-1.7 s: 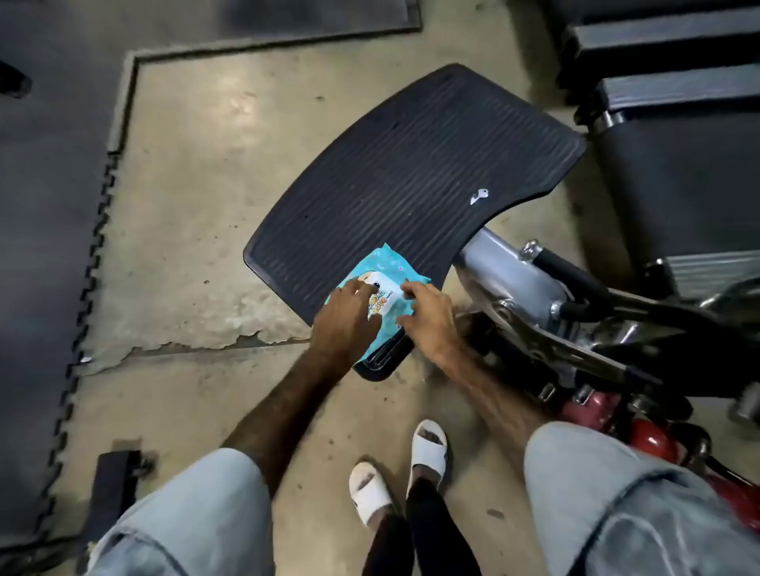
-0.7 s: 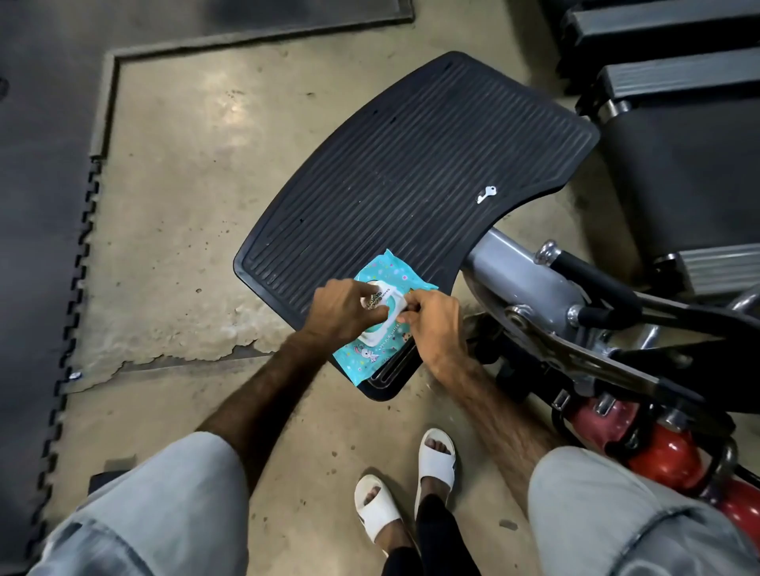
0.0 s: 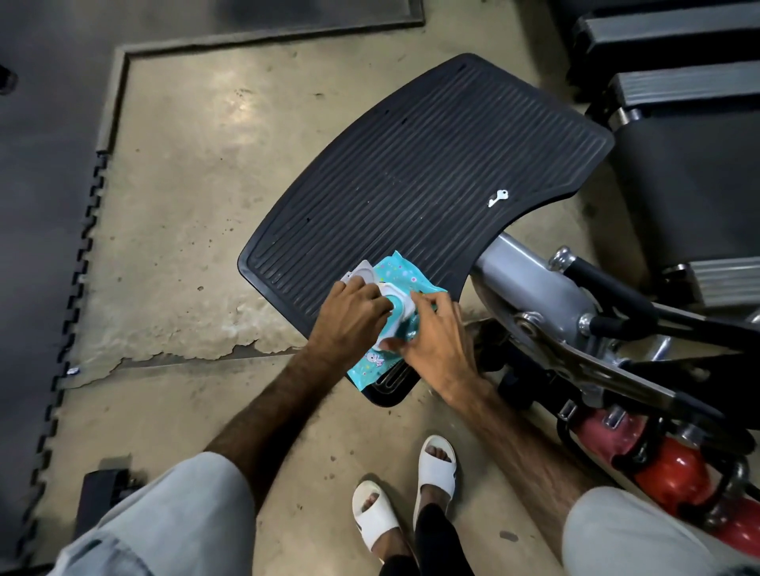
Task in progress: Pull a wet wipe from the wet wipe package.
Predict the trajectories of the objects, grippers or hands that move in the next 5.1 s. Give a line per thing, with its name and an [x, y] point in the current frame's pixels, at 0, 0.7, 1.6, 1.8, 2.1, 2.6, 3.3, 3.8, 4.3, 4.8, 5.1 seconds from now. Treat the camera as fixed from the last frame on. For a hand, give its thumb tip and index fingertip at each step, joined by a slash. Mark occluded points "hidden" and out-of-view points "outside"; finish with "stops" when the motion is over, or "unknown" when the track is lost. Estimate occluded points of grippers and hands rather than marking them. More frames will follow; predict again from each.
turquoise wet wipe package with white flip lid: [389, 317] [392, 315] [390, 318] [391, 318] [389, 318] [391, 318] [390, 318] [390, 317] [387, 321] [388, 318] [392, 336]
white wet wipe: hidden hidden hidden hidden hidden hidden hidden [383, 299] [380, 289] [369, 292] [377, 306]
left hand: [387, 315]/[385, 310] [380, 307]/[371, 309] [375, 323]/[370, 318] [373, 316]/[371, 312] [382, 300]/[375, 301] [385, 301]/[376, 303] [388, 303]/[377, 304] [391, 300]/[376, 299] [376, 282]/[368, 283] [355, 270]/[360, 276] [374, 284]/[379, 283]
right hand: [381, 341]/[411, 293] [363, 347]/[409, 289] [366, 349]/[406, 283] [367, 349]/[405, 279] [366, 349]/[405, 278] [366, 347]/[408, 277] [366, 347]/[408, 276] [364, 344]/[406, 286] [364, 347]/[406, 286] [378, 334]/[403, 288] [400, 284]/[394, 283]

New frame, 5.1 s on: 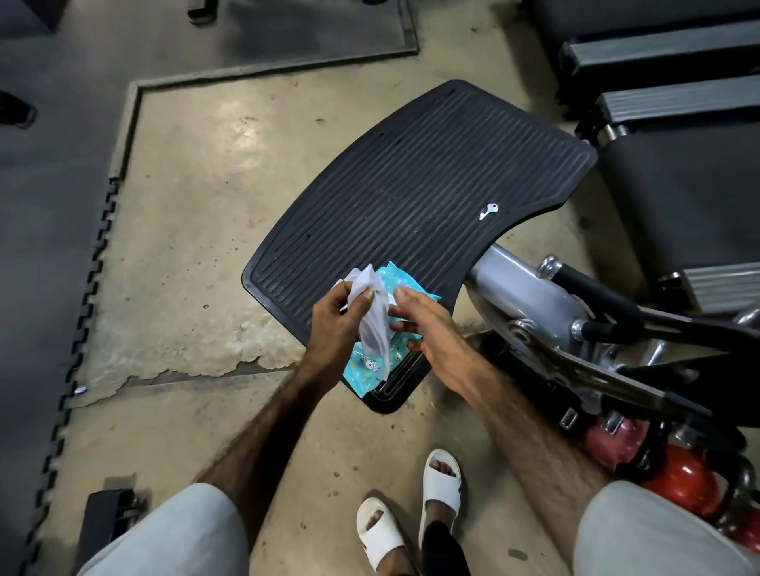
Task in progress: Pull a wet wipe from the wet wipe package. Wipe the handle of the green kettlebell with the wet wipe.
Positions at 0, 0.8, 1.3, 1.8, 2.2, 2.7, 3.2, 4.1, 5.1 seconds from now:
white wet wipe: [373, 314] [398, 307] hidden hidden hidden hidden hidden hidden hidden
left hand: [369, 293]/[375, 292] [393, 301]/[384, 280] unknown
right hand: [394, 292]/[389, 292] [437, 283]/[442, 270] unknown

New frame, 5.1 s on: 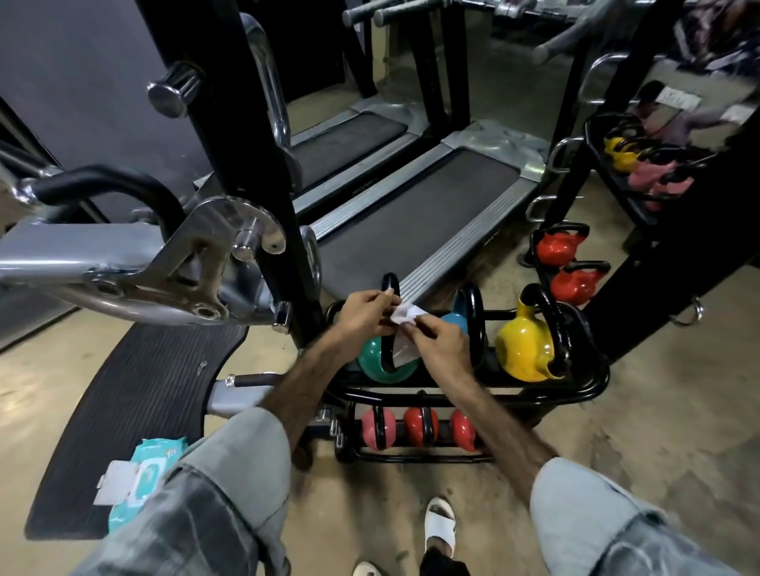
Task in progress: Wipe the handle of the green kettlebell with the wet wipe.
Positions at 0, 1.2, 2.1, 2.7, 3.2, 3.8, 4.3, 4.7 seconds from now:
white wet wipe: [406, 321] [397, 363] [390, 332] [376, 349] [381, 333] [380, 327] [379, 305] [396, 283]
left hand: [392, 294]/[399, 304] [386, 317]/[397, 290] [386, 353]/[382, 333] [370, 365]/[374, 349] [377, 337]/[378, 350] [380, 332]/[383, 352] [376, 310]/[380, 331] [387, 286]/[393, 293]
right hand: [403, 322]/[402, 319] [405, 348]/[403, 336] [393, 344]/[389, 335] [394, 332]/[389, 310] [395, 333]/[389, 310] [398, 331]/[396, 308] [395, 325]/[398, 303] [406, 287]/[404, 274]

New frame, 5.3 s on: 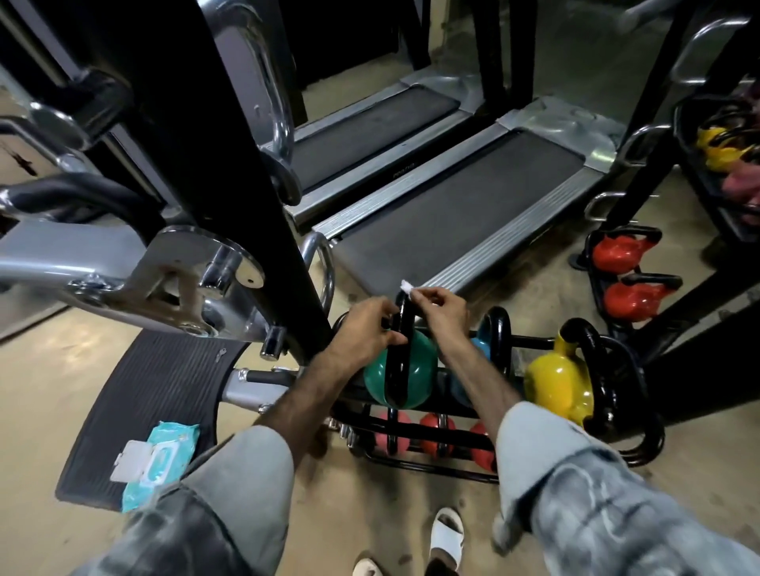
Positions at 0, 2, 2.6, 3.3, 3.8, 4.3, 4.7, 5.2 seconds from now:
white wet wipe: [407, 289] hidden hidden [403, 292] [389, 297] [389, 315] [387, 321] [383, 339]
left hand: [404, 344]/[399, 317] [403, 339]/[406, 315] [399, 342]/[402, 304] [400, 340]/[400, 314] [394, 293]/[390, 293] [394, 317]/[395, 310] [389, 318]/[392, 312] [379, 339]/[382, 331]
right hand: [407, 292]/[412, 297] [410, 283]/[396, 281] [397, 318]/[392, 314] [415, 299]/[404, 293] [398, 312]/[405, 285] [396, 335]/[407, 301] [399, 334]/[406, 301] [405, 338]/[410, 309]

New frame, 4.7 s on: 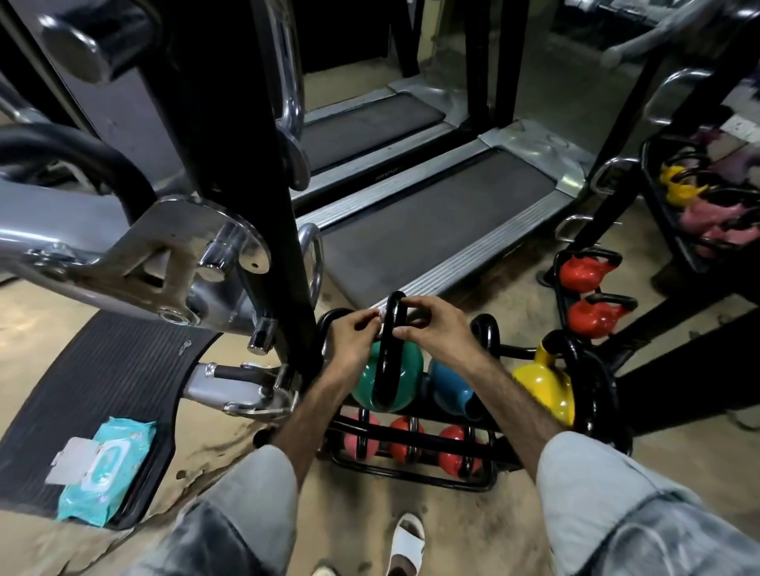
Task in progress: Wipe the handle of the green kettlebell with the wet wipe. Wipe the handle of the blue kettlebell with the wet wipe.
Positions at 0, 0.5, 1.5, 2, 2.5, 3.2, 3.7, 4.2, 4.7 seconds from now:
white wet wipe: [378, 321] [377, 339] [492, 419] [491, 407] [474, 403] [482, 370] [481, 342] [476, 342] [466, 370]
left hand: [380, 317]/[383, 312] [373, 338]/[376, 330] [485, 379]/[495, 354] [488, 374]/[498, 353] [487, 360]/[502, 351] [484, 343]/[500, 344] [479, 412]/[476, 387] [492, 398]/[475, 390] [499, 400]/[479, 397]
right hand: [392, 335]/[401, 301] [400, 338]/[406, 310] [494, 421]/[496, 410] [492, 412]/[499, 401] [479, 411]/[477, 405] [488, 388]/[488, 375] [490, 357]/[484, 351] [487, 354]/[481, 349] [476, 369]/[480, 364]

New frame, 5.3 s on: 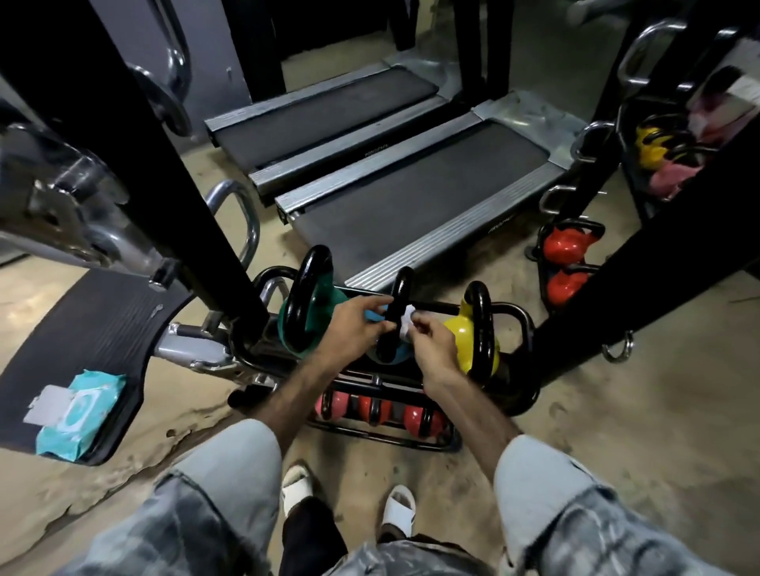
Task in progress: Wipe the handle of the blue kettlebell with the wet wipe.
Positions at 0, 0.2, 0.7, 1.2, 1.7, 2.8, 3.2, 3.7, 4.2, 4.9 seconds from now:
white wet wipe: [407, 321] [409, 322] [410, 317] [412, 308] [419, 290] [404, 263] [404, 262] [399, 275] [389, 294] [394, 286]
left hand: [391, 327]/[389, 301] [393, 329]/[390, 302] [395, 329]/[402, 288] [391, 328]/[404, 281] [401, 308]/[407, 280] [400, 289]/[394, 274] [405, 264]/[404, 260] [398, 272]/[397, 274] [394, 290]/[397, 295] [391, 283]/[392, 281]
right hand: [404, 326]/[407, 320] [395, 337]/[388, 318] [405, 326]/[396, 313] [409, 308]/[402, 304] [413, 293]/[413, 292] [411, 260]/[406, 260] [404, 280]/[413, 256] [396, 289]/[410, 266] [399, 293]/[409, 267] [401, 291]/[411, 273]

